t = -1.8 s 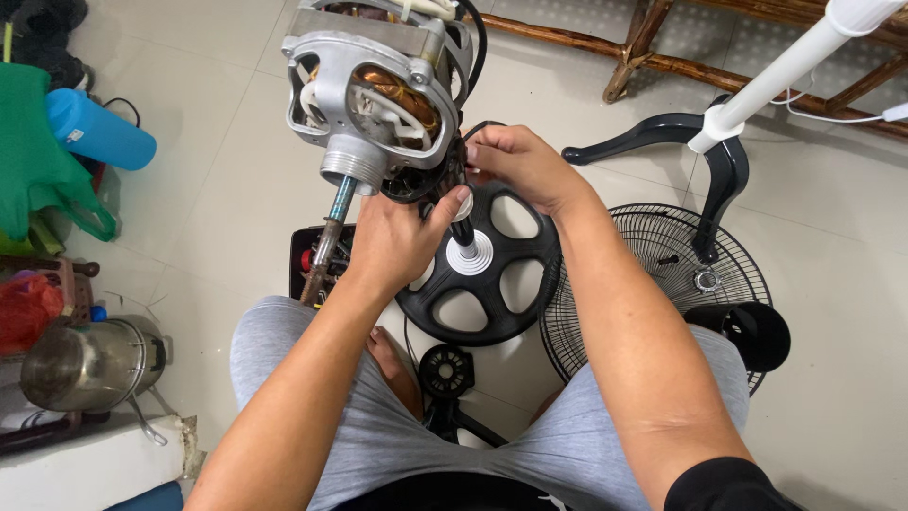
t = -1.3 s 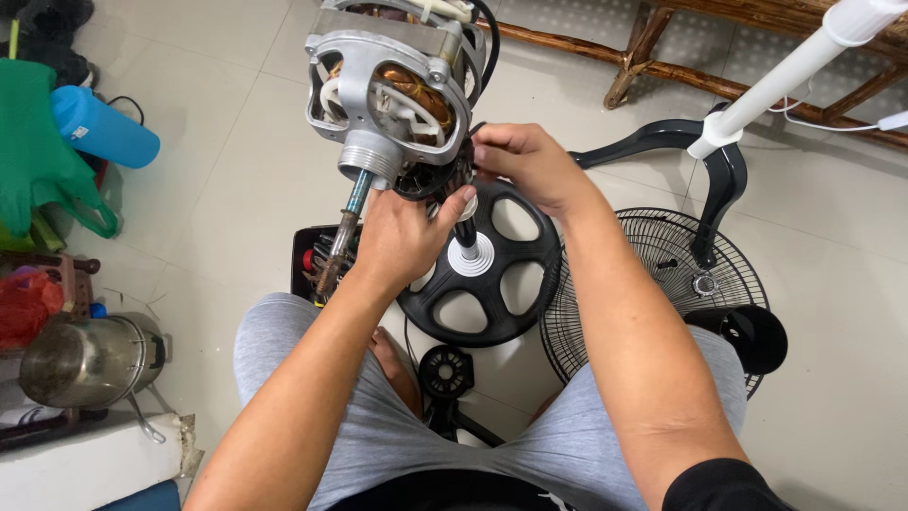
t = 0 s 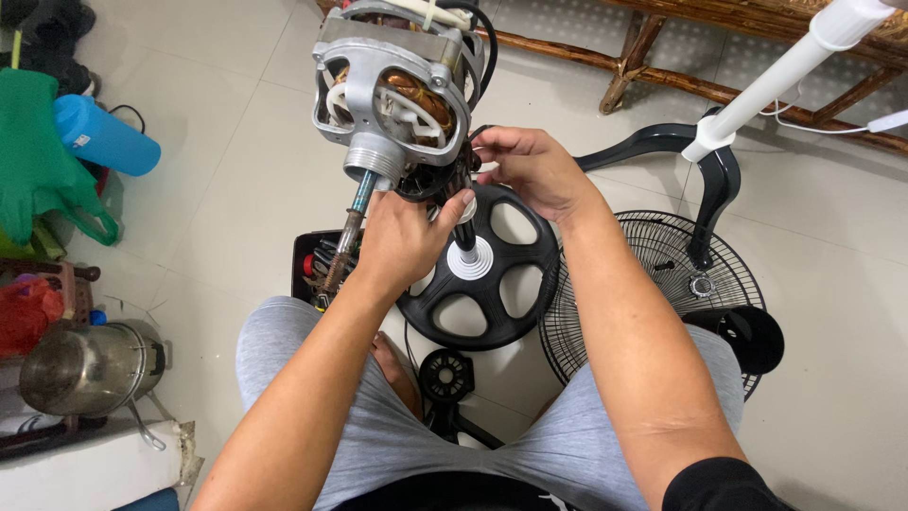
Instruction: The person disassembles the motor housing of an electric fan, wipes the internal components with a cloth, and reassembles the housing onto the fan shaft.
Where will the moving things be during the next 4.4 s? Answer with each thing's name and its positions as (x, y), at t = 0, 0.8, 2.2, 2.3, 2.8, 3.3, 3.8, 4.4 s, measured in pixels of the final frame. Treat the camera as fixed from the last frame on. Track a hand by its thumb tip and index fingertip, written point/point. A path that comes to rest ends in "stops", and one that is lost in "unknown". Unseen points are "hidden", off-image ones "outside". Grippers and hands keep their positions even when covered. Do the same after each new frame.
right hand: (491, 167)/(479, 147) (487, 177)/(473, 151) (480, 147)/(465, 157) (479, 150)/(466, 153) (485, 157)/(467, 147) (490, 153)/(478, 152) (473, 146)/(464, 161) (484, 157)/(468, 146)

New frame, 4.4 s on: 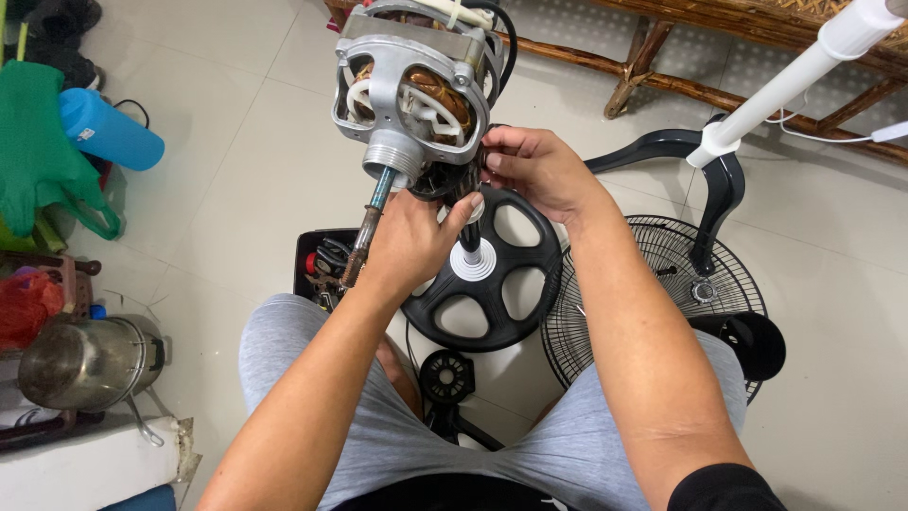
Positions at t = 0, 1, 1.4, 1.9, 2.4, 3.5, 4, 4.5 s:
fan motor assembly with black neck: (413, 89) (414, 94) (419, 100) (414, 94) (409, 101) (397, 58) (281, 72) (297, 152)
left hand: (477, 200)/(462, 199) (478, 203)/(464, 199) (492, 215)/(460, 153) (481, 160)/(459, 141) (472, 169)/(449, 144) (464, 157)/(431, 115) (383, 112)/(363, 96) (379, 195)/(360, 179)
right hand: (491, 159)/(475, 148) (493, 162)/(474, 149) (485, 158)/(469, 155) (478, 159)/(470, 151) (483, 163)/(473, 151) (511, 180)/(496, 163) (459, 142)/(447, 139) (438, 225)/(434, 216)

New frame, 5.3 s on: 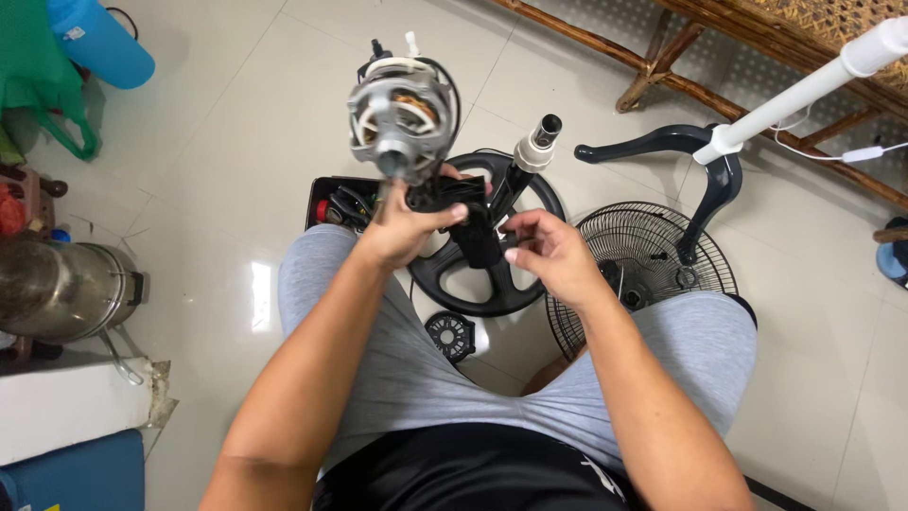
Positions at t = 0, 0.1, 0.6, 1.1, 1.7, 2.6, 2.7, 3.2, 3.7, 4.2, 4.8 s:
fan motor assembly with black neck: (411, 139) (403, 130) (393, 137) (399, 133) (404, 133) (497, 173) (509, 189) (449, 154) (430, 147) (439, 156) (418, 169)
left hand: (464, 213)/(457, 175) (453, 206)/(455, 174) (447, 194)/(450, 168) (452, 195)/(458, 169) (458, 197)/(464, 169) (494, 253)/(485, 210) (491, 269)/(485, 203) (461, 208)/(412, 157) (432, 185)/(419, 146) (436, 197)/(425, 157) (419, 208)/(409, 174)
right hand: (507, 255)/(505, 225) (508, 264)/(507, 232) (511, 242)/(511, 232) (521, 259)/(515, 235) (517, 238)/(520, 237) (469, 270)/(498, 205) (470, 276)/(495, 218) (445, 257)/(468, 189) (488, 255)/(485, 192) (489, 362)/(481, 356) (486, 362)/(473, 355)

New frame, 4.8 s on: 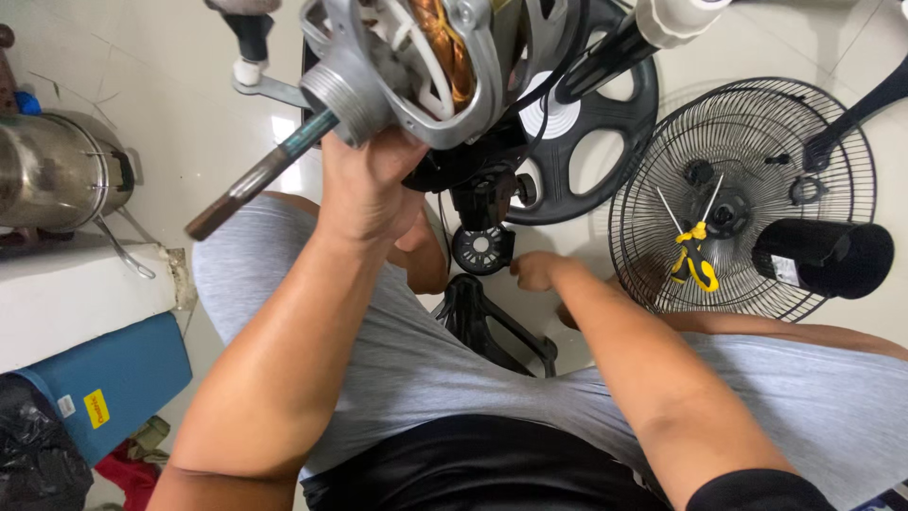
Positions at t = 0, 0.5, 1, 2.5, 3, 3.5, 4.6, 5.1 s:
fan motor assembly with black neck: (426, 71) (390, 92) (398, 90) (662, 205) (705, 199) (617, 131) (555, 65) (601, 78)
dark gray cloth: hidden hidden hidden (579, 475) (715, 449) outside (621, 233) (593, 419)
left hand: (428, 140)/(413, 79) (414, 154)/(433, 96) (343, 179)/(435, 94) (703, 172)/(711, 123) (652, 258)/(681, 193) (555, 200)/(655, 142) (520, 149)/(596, 68) (550, 161)/(614, 86)
right hand: (526, 283)/(512, 273) (533, 258)/(522, 246) (533, 263)/(522, 251) (555, 444)/(553, 444) (697, 456)/(711, 463) outside (633, 337)/(659, 316) (622, 447)/(665, 387)

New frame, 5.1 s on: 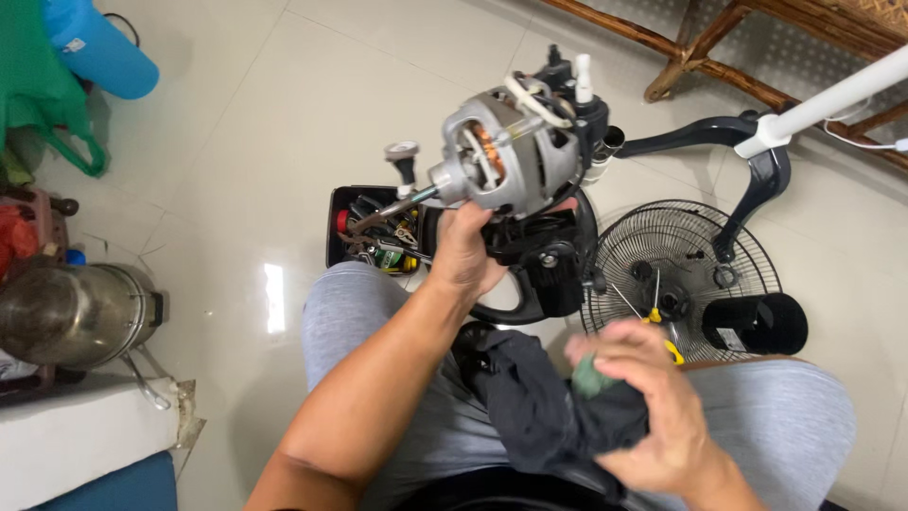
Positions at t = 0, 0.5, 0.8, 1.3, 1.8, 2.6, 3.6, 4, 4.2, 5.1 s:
fan motor assembly with black neck: (514, 156) (548, 171) (566, 192) (603, 172) (649, 148) (610, 174) (591, 175) (600, 179) (672, 169) (696, 171)
dark gray cloth: (546, 405) (541, 305) (540, 327) (543, 301) (507, 290) (513, 222) (562, 258) (558, 265) (491, 218) (430, 166)
left hand: (488, 204)/(524, 163) (519, 211)/(545, 185) (529, 220)/(550, 200) (553, 233)/(537, 174) (480, 268)/(476, 247) (549, 243)/(552, 227) (587, 268)/(588, 235) (577, 267)/(583, 246) (516, 216)/(531, 207) (282, 63)/(417, 89)
right hand: (574, 430)/(592, 362) (541, 316)/(588, 249) (553, 338)/(545, 261) (547, 317)/(585, 245) (557, 318)/(618, 236) (563, 282)/(612, 246) (573, 275)/(608, 233) (570, 272)/(613, 236) (587, 259)/(650, 219) (598, 251)/(670, 205)

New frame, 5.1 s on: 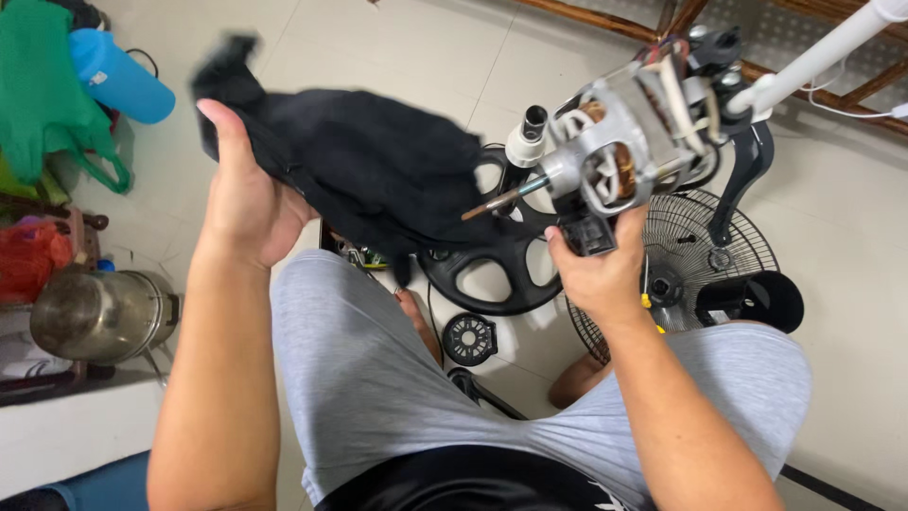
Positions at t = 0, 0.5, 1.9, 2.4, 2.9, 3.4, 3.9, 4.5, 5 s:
fan motor assembly with black neck: (631, 142) (596, 151) (566, 146) (599, 160) (599, 226) (531, 259) (525, 243) (509, 224) (499, 179)
dark gray cloth: (355, 159) (290, 146) (450, 265) (418, 233) (466, 194) (452, 198) (434, 182) (194, 176) (410, 264)
left hand: (191, 78)/(337, 90) (305, 179)/(311, 148) (515, 248)/(506, 230) (440, 191)/(438, 153) (498, 177)/(514, 138) (506, 169)/(511, 131) (476, 162)/(473, 123) (230, 173)/(189, 148) (430, 256)/(429, 232)
right hand: (550, 230)/(610, 178) (541, 236)/(588, 191) (534, 238)/(577, 210) (543, 238)/(581, 213) (538, 252)/(550, 230) (524, 263)/(545, 226) (519, 270)/(546, 224) (506, 261)/(518, 230) (531, 238)/(563, 204)

